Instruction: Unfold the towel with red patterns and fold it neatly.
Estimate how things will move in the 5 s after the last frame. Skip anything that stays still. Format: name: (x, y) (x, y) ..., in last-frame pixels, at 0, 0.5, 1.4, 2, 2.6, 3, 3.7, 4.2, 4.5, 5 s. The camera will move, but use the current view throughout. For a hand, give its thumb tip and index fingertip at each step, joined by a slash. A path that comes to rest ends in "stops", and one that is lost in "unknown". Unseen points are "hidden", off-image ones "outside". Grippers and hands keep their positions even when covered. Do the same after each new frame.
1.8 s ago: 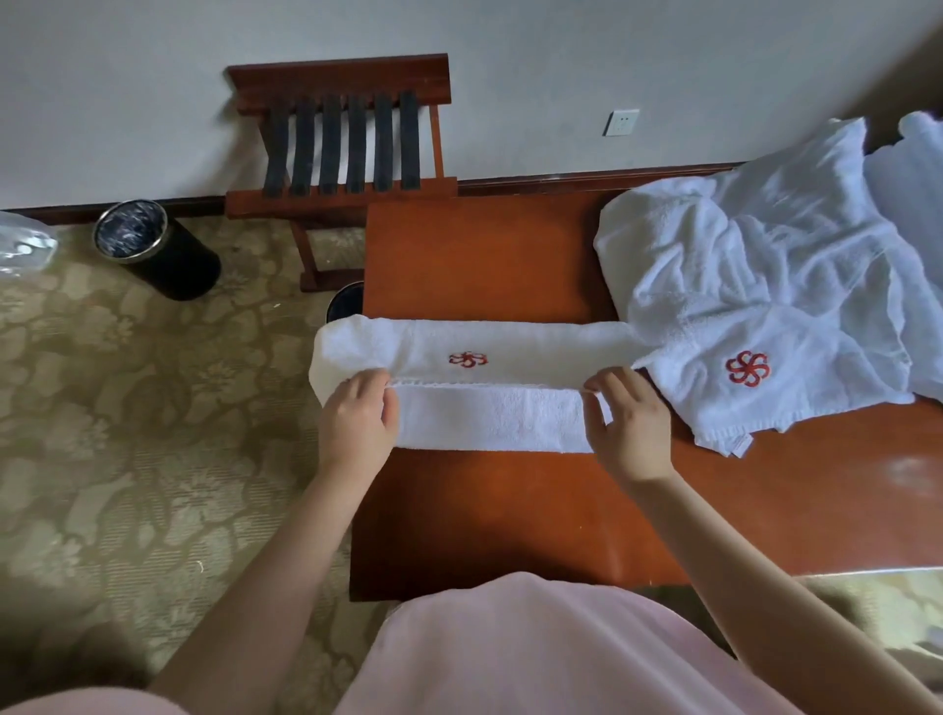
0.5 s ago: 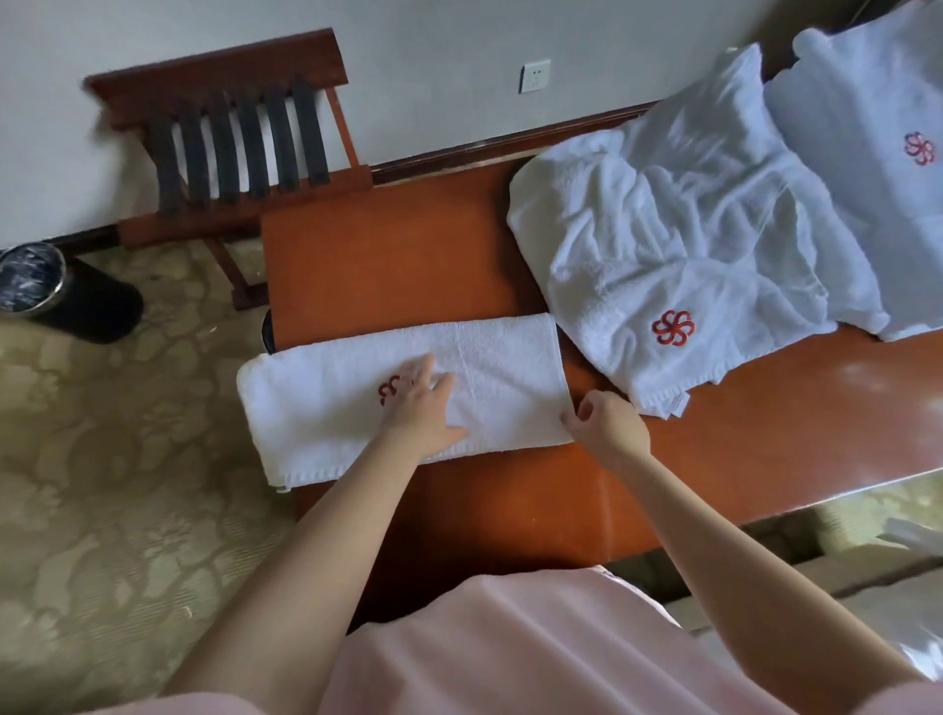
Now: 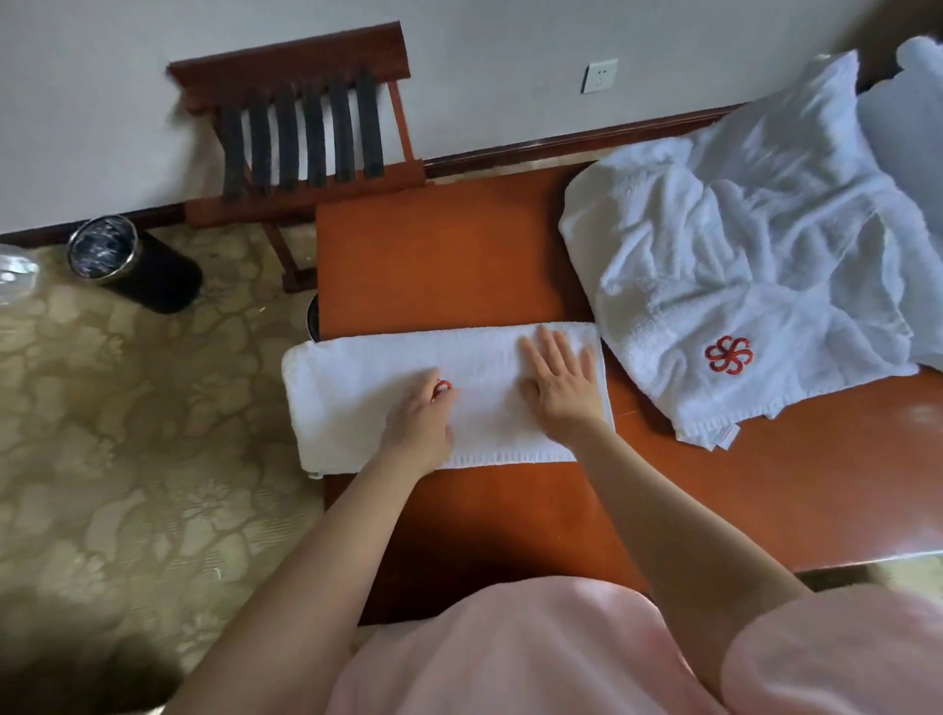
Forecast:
white towel with red flower emblem: (446, 398) (451, 397) (437, 392) (441, 398) (434, 412) (455, 408) (468, 405) (443, 412) (427, 417) (591, 353)
left hand: (442, 418)/(453, 389) (329, 387)/(308, 381) (298, 335)/(314, 358) (287, 399)/(282, 403) (265, 444)/(268, 459) (332, 388)/(326, 403) (368, 388)/(366, 322) (349, 398)/(343, 378) (339, 397)/(334, 377) (508, 295)/(491, 264)
right hand: (526, 375)/(525, 337) (427, 382)/(416, 353) (399, 402)/(387, 361) (397, 396)/(394, 360) (456, 394)/(468, 354) (540, 380)/(557, 348) (542, 401)/(551, 340) (542, 394)/(530, 355) (522, 393)/(508, 350) (701, 316)/(690, 253)

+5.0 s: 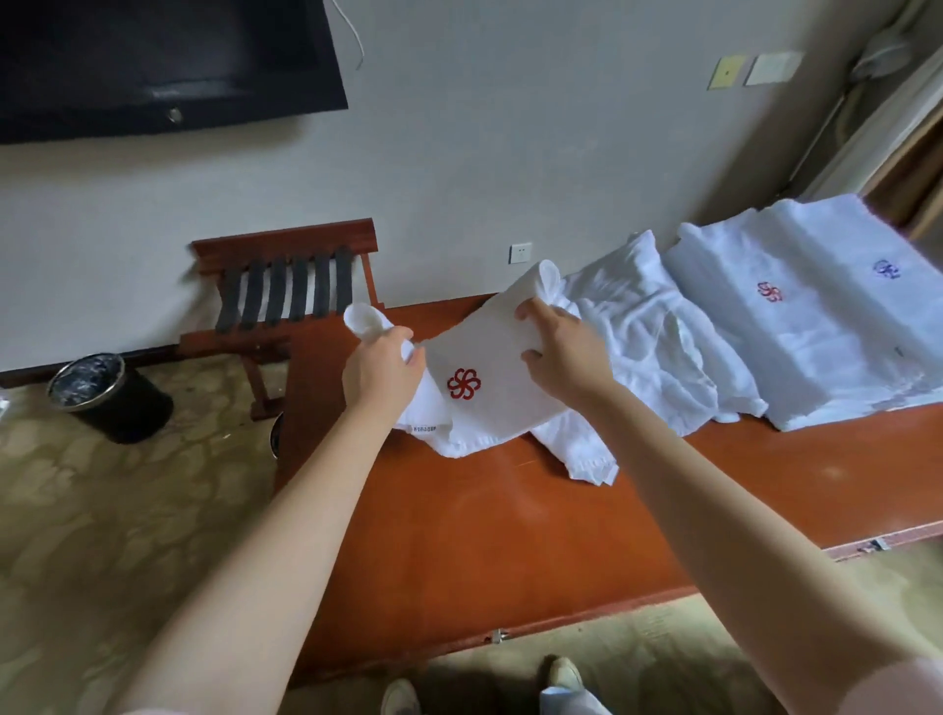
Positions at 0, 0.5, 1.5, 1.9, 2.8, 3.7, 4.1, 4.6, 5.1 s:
white towel with red flower emblem: (474, 380) (624, 282) (939, 190) outside outside outside outside outside (850, 281)
left hand: (416, 342)/(408, 328) (571, 243)/(559, 231) (900, 158)/(889, 149) outside outside outside outside/(906, 128) (870, 139)/(849, 110) (771, 203)/(745, 199)
right hand: (536, 349)/(523, 312) (698, 257)/(692, 219) outside outside outside outside outside outside (835, 191)/(837, 189)

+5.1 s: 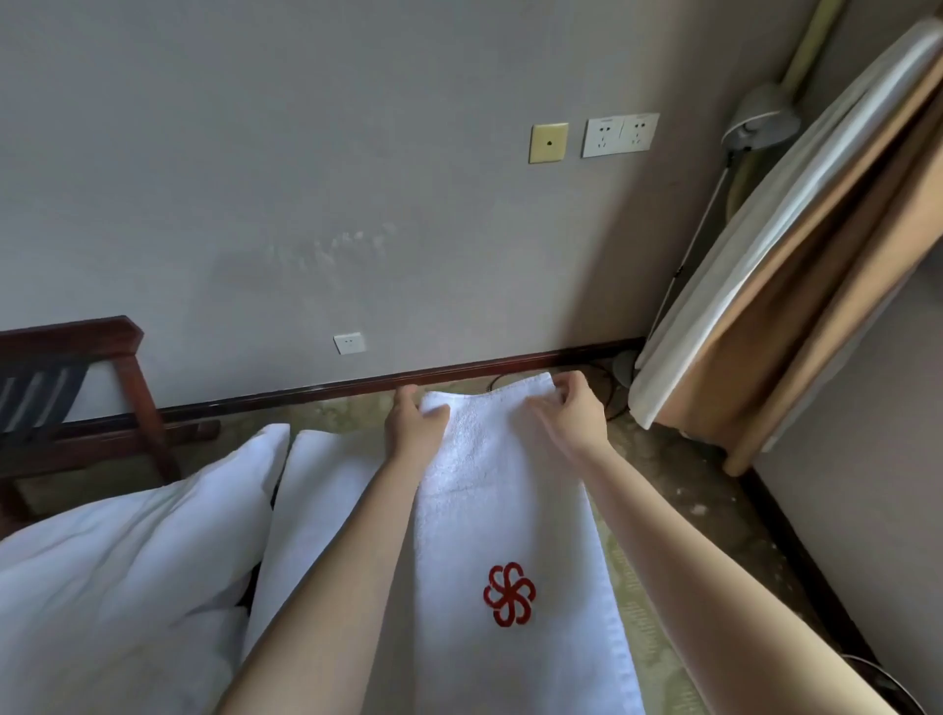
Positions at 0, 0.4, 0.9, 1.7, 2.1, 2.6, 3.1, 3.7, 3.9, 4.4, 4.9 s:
white towel with red flower emblem: (513, 582) (508, 590) (511, 593) (518, 625) (520, 627) stops
white towel with red flower emblem: (111, 604) (111, 604) (111, 604) (111, 604) (111, 604) (111, 604) (111, 604) (111, 604) (111, 604) (111, 604) (143, 626)
left hand: (441, 405)/(417, 387) (433, 408)/(421, 398) (453, 439)/(456, 420) outside/(464, 657) outside outside outside (377, 701)/(395, 708) outside outside (79, 684)/(60, 664)
right hand: (531, 397)/(549, 386) (536, 414)/(543, 393) (509, 438)/(512, 405) outside/(544, 641) outside/(646, 713) outside outside outside/(490, 708) outside outside outside/(182, 703)

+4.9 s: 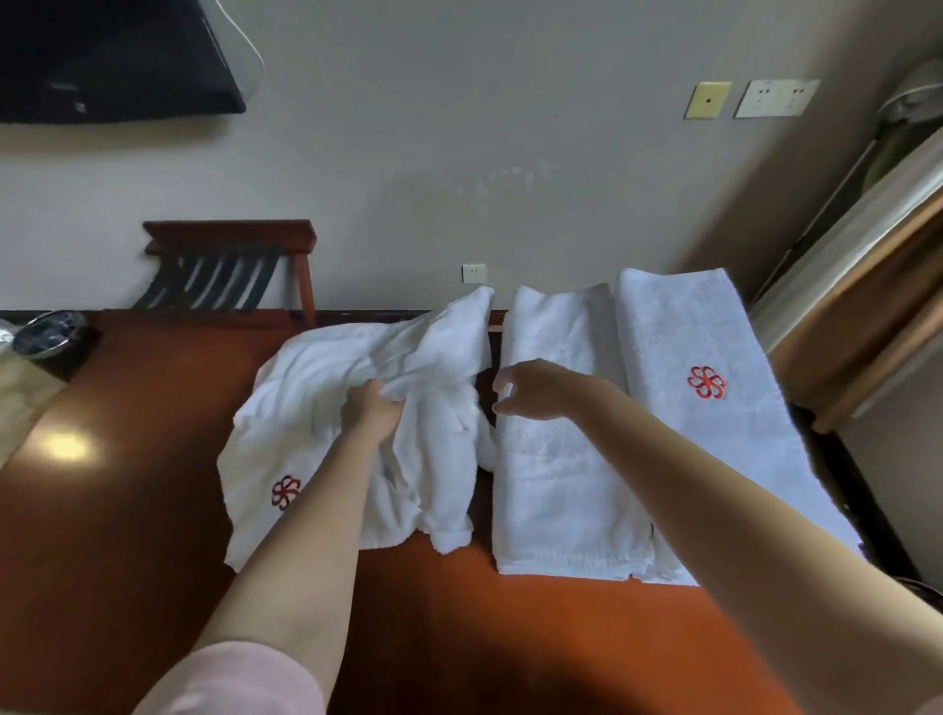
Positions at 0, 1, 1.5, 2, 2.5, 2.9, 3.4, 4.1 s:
white towel with red flower emblem: (346, 435) (410, 452) (404, 470) (324, 420) (227, 416) (160, 443) (165, 474) (140, 471)
left hand: (408, 395)/(383, 390) (374, 203)/(398, 229) (321, 344)/(311, 326) (35, 328)/(12, 303) outside outside outside outside
right hand: (497, 403)/(502, 395) (385, 406)/(389, 363) (405, 390)/(420, 387) (119, 348)/(162, 331) outside outside outside outside

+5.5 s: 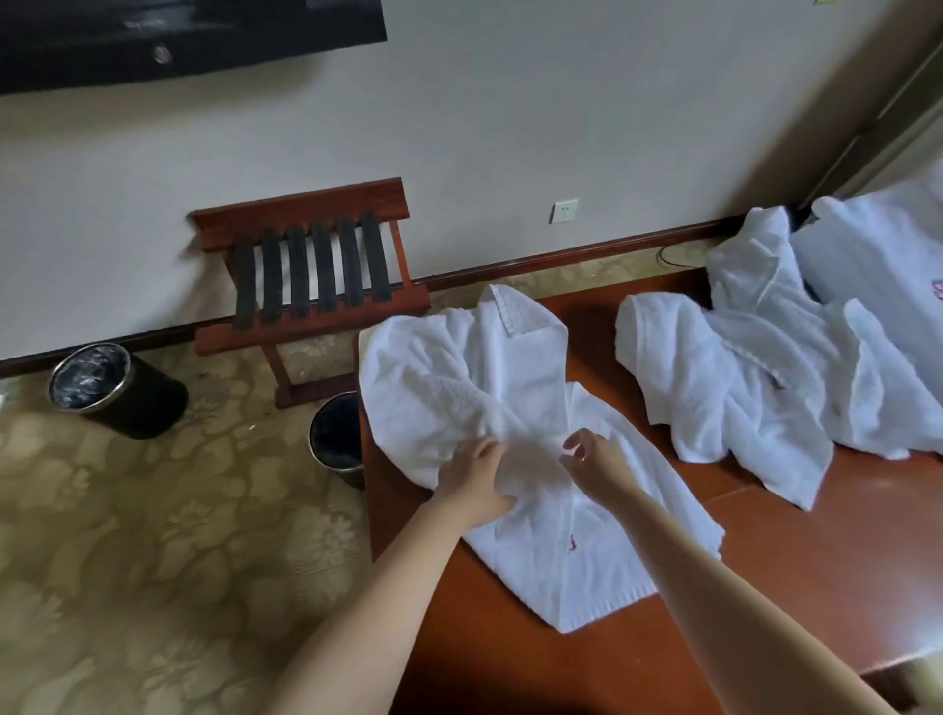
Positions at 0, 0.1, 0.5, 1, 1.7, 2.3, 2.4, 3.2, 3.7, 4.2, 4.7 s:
white towel with red flower emblem: (516, 450) (520, 451) (510, 504) (526, 533) (532, 561) (526, 542) (527, 542) (543, 602) (556, 632) outside outside
left hand: (519, 494)/(502, 442) (531, 529)/(518, 463) (452, 607)/(442, 586) (448, 686)/(440, 697) outside outside outside outside outside outside outside
right hand: (565, 456)/(566, 448) (572, 494)/(575, 475) (577, 560)/(568, 534) (587, 632)/(583, 577) outside/(640, 664) outside outside outside/(701, 706) outside/(709, 688) outside outside

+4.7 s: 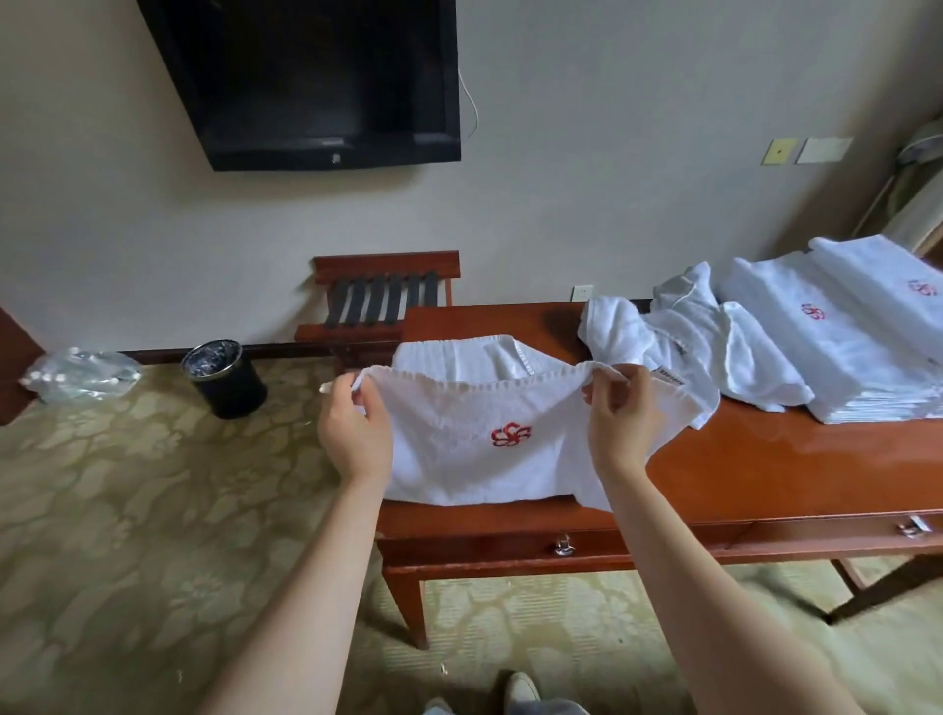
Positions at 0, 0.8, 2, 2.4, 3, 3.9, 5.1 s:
white towel with red flower emblem: (494, 427) (492, 413) (489, 415) (485, 419) (491, 415) (492, 401) (488, 388)
left hand: (359, 380)/(365, 384) (417, 367)/(411, 365) (490, 375)/(475, 374) (474, 390)/(481, 378) (450, 385)/(447, 372) (421, 353)/(421, 355) (420, 345)/(417, 345)
right hand: (604, 371)/(602, 375) (559, 378)/(557, 381) (558, 349)/(551, 347) (549, 392)/(558, 392) (565, 353)/(571, 337) (557, 344)/(558, 346) (544, 339)/(548, 341)

